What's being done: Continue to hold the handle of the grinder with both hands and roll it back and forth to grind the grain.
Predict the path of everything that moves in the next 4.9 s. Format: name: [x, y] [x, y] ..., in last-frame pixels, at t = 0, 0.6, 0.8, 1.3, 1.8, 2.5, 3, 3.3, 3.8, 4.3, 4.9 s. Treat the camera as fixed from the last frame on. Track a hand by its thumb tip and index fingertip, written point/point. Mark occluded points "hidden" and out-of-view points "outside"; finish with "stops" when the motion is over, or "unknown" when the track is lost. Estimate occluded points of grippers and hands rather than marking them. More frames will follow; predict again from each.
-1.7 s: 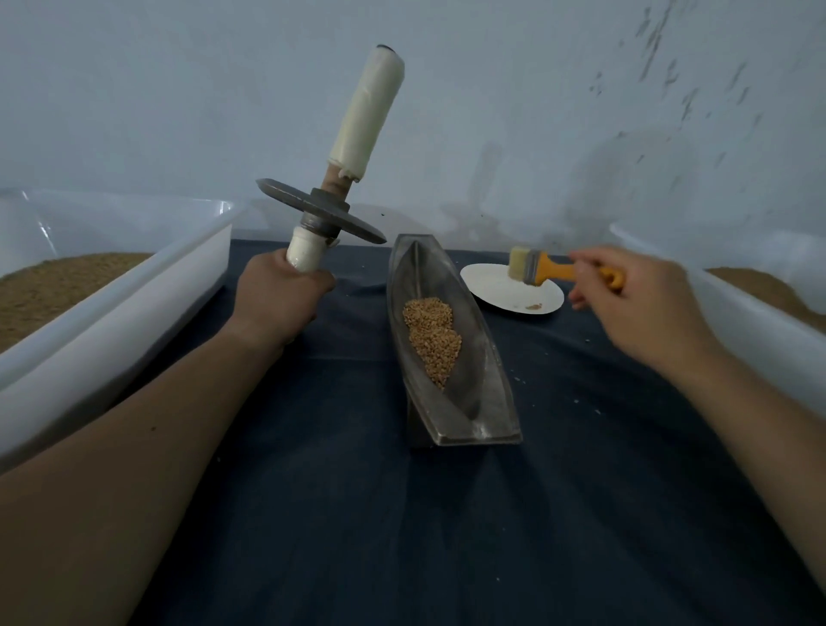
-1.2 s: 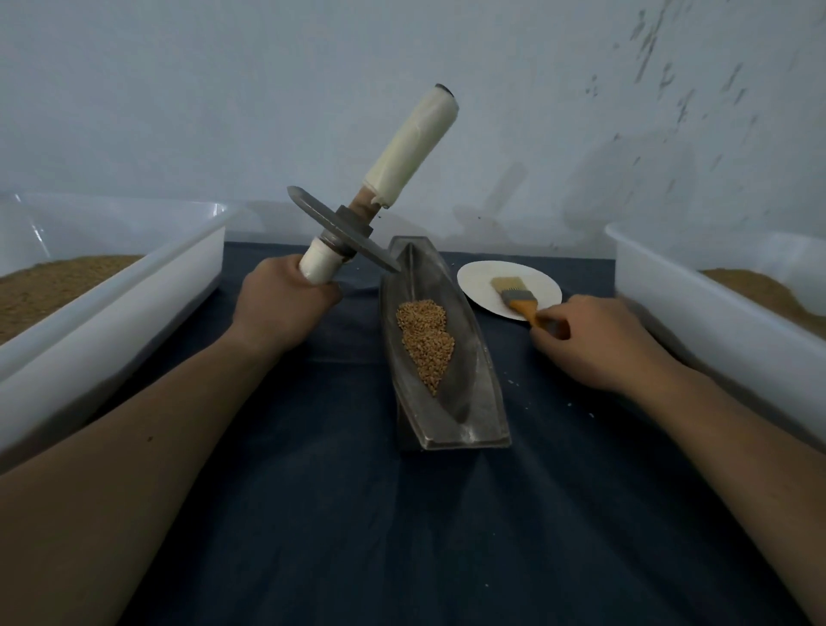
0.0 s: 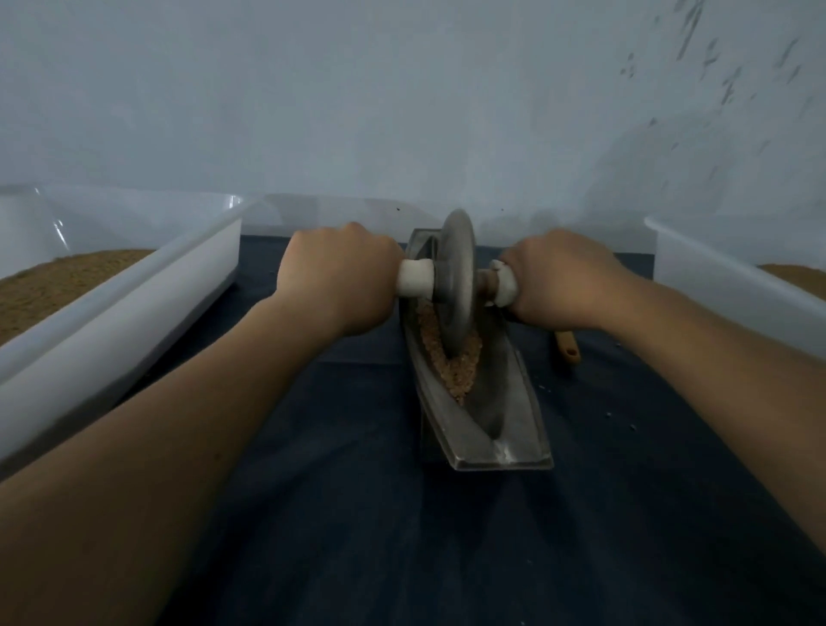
metal grinding wheel with white handles: [456, 281] [451, 296] [446, 262] [464, 289] [468, 311] [449, 305] [454, 297] [453, 283] [462, 298] [444, 301] [462, 290]
left hand: [379, 279]/[375, 275] [379, 306]/[371, 301] [384, 267]/[379, 263] [383, 289]/[383, 279] [372, 337]/[370, 318] [373, 319]/[367, 313] [377, 311]/[378, 302] [384, 296]/[378, 286] [374, 323]/[366, 311] [379, 302]/[369, 301] [386, 282]/[382, 279]
right hand: [502, 303]/[518, 303] [524, 312]/[533, 305] [500, 277]/[511, 275] [526, 337]/[531, 320] [553, 354]/[541, 325] [536, 328]/[541, 320] [525, 323]/[539, 315] [514, 314]/[529, 307] [529, 338]/[541, 325] [525, 306]/[543, 304] [522, 302]/[536, 304]

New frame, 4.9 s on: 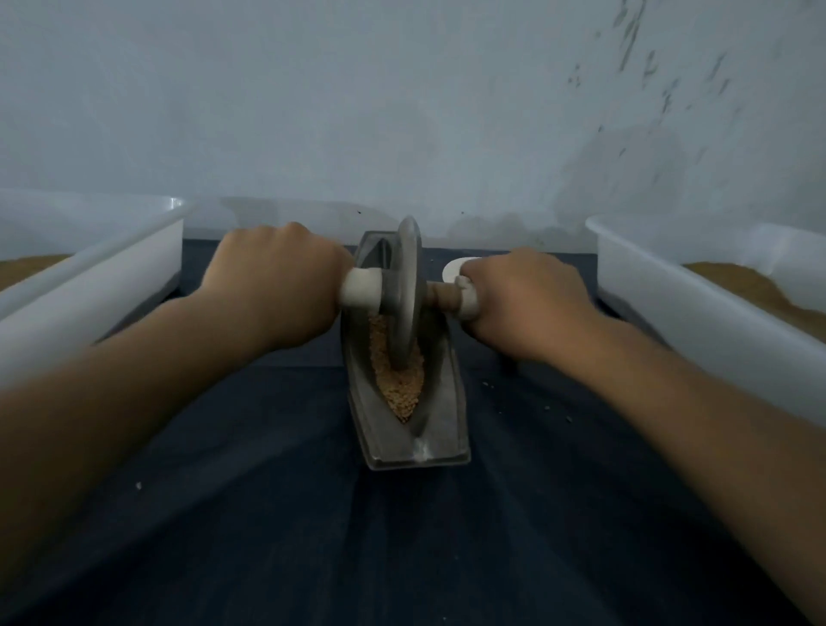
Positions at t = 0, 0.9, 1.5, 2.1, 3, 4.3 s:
metal grinding wheel with white handles: [405, 292] [391, 286] [396, 282] [396, 278] [408, 306] [403, 317]
left hand: [329, 285]/[324, 282] [322, 288]/[320, 285] [324, 287]/[319, 281] [323, 283]/[321, 277] [320, 311]/[320, 300] [312, 324]/[305, 314]
right hand: [465, 303]/[479, 304] [459, 302]/[471, 297] [454, 295]/[475, 295] [450, 289]/[463, 285] [468, 316]/[485, 307] [484, 325]/[495, 316]

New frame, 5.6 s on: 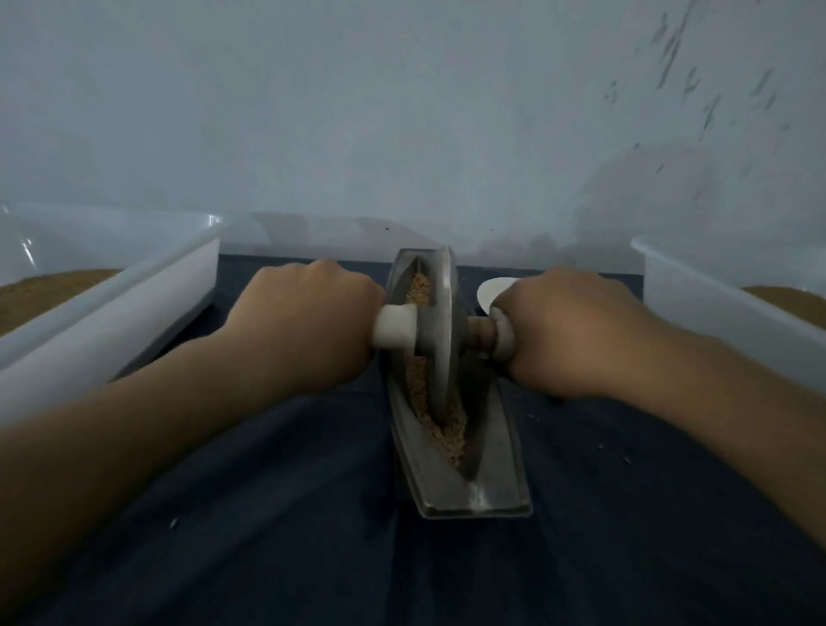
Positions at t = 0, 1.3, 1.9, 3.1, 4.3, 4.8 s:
metal grinding wheel with white handles: [444, 332] [435, 303] [426, 304] [430, 321] [444, 326] [458, 344]
left hand: [357, 336]/[351, 325] [352, 296]/[346, 294] [348, 303]/[346, 299] [364, 336]/[346, 327] [345, 321]/[344, 318] [337, 343]/[334, 331]
right hand: [514, 347]/[531, 337] [508, 334]/[509, 322] [497, 313]/[509, 309] [505, 325]/[506, 320] [505, 330]/[526, 331] [540, 359]/[570, 350]

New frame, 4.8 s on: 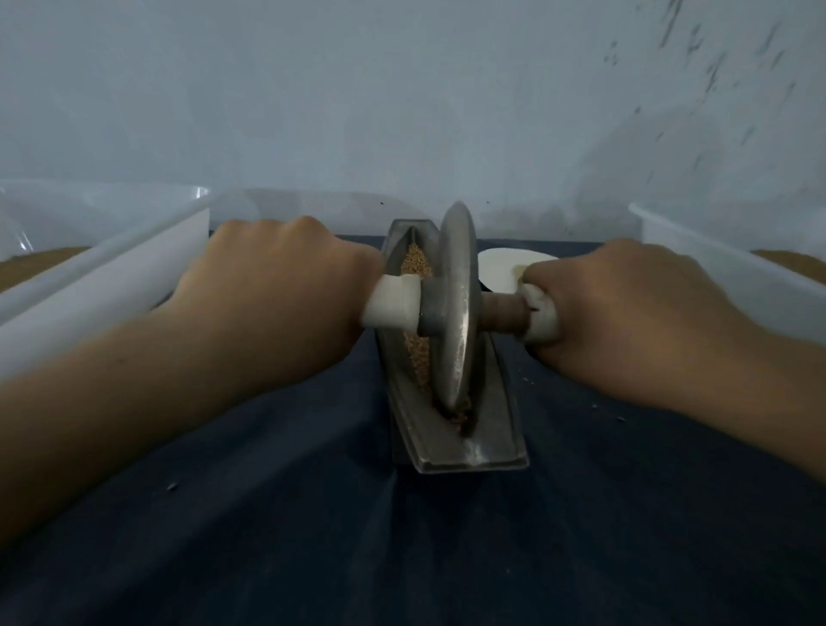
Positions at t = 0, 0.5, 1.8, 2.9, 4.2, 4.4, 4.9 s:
metal grinding wheel with white handles: [454, 307] [436, 300] [440, 304] [440, 304] [434, 296] [418, 244] [423, 253]
left hand: [333, 310]/[329, 296] [336, 308]/[330, 300] [345, 309]/[338, 301] [338, 310]/[331, 302] [347, 307]/[342, 297] [359, 250]/[356, 247] [356, 255]/[355, 252]
right hand: [536, 320]/[566, 310] [519, 312]/[538, 310] [526, 321]/[542, 314] [528, 310]/[548, 309] [521, 304]/[528, 299] [488, 249]/[482, 243] [481, 259]/[480, 256]

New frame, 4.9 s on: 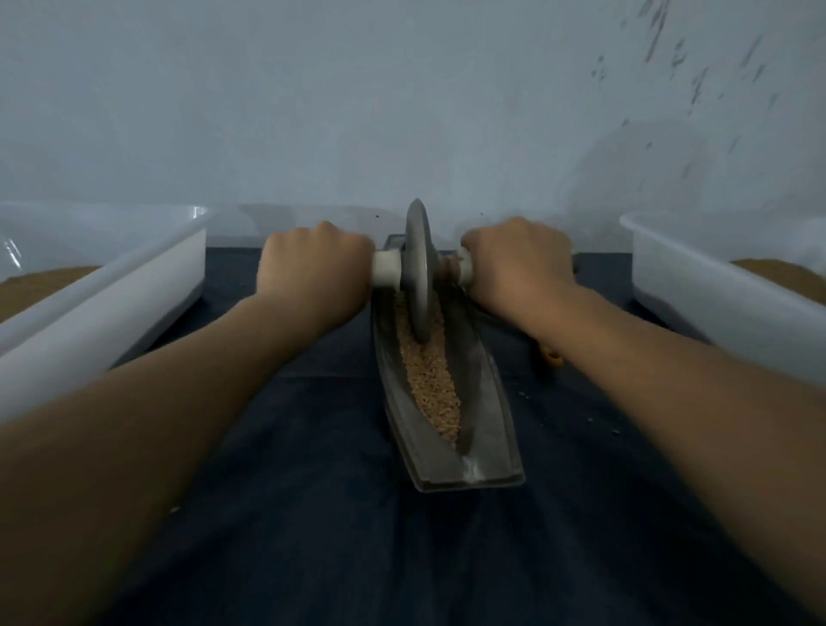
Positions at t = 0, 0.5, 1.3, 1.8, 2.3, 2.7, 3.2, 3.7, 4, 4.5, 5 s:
metal grinding wheel with white handles: [418, 268] [437, 313] [432, 257] [417, 265] [428, 295] [433, 315] [418, 298] [421, 257] [445, 318] [440, 316] [426, 304]
left hand: [352, 272]/[350, 269] [352, 318]/[345, 308] [362, 252]/[358, 245] [349, 267]/[343, 260] [326, 304]/[326, 300] [326, 327]/[328, 316] [344, 308]/[339, 303] [352, 258]/[356, 253] [334, 320]/[336, 310] [330, 330]/[329, 321] [336, 313]/[336, 306]
right hand: [475, 274]/[474, 271] [504, 326]/[514, 317] [475, 267]/[475, 266] [491, 269]/[484, 263] [508, 301]/[503, 294] [519, 326]/[523, 315] [490, 298]/[486, 292] [477, 268]/[466, 260] [509, 329]/[513, 308] [515, 319]/[520, 312] [500, 309]/[500, 300]

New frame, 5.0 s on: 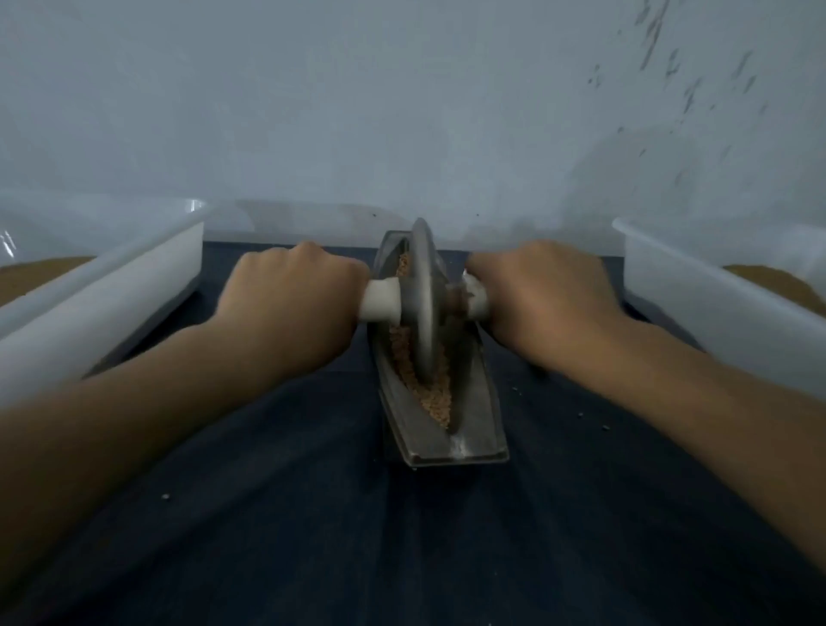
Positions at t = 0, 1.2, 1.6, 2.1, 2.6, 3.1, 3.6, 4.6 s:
metal grinding wheel with white handles: [423, 299] [425, 303] [423, 257] [408, 257] [419, 281] [437, 310] [438, 316] [418, 274]
left hand: [334, 306]/[335, 299] [331, 318]/[329, 309] [355, 252]/[357, 247] [348, 262]/[350, 256] [339, 284]/[342, 279] [333, 317]/[337, 306] [321, 328]/[322, 317] [346, 278]/[346, 273]
right hand: [496, 307]/[496, 297] [494, 306]/[493, 296] [477, 264]/[474, 251] [483, 255]/[474, 244] [482, 290]/[481, 281] [508, 327]/[519, 312] [515, 319]/[522, 311] [477, 286]/[479, 283]

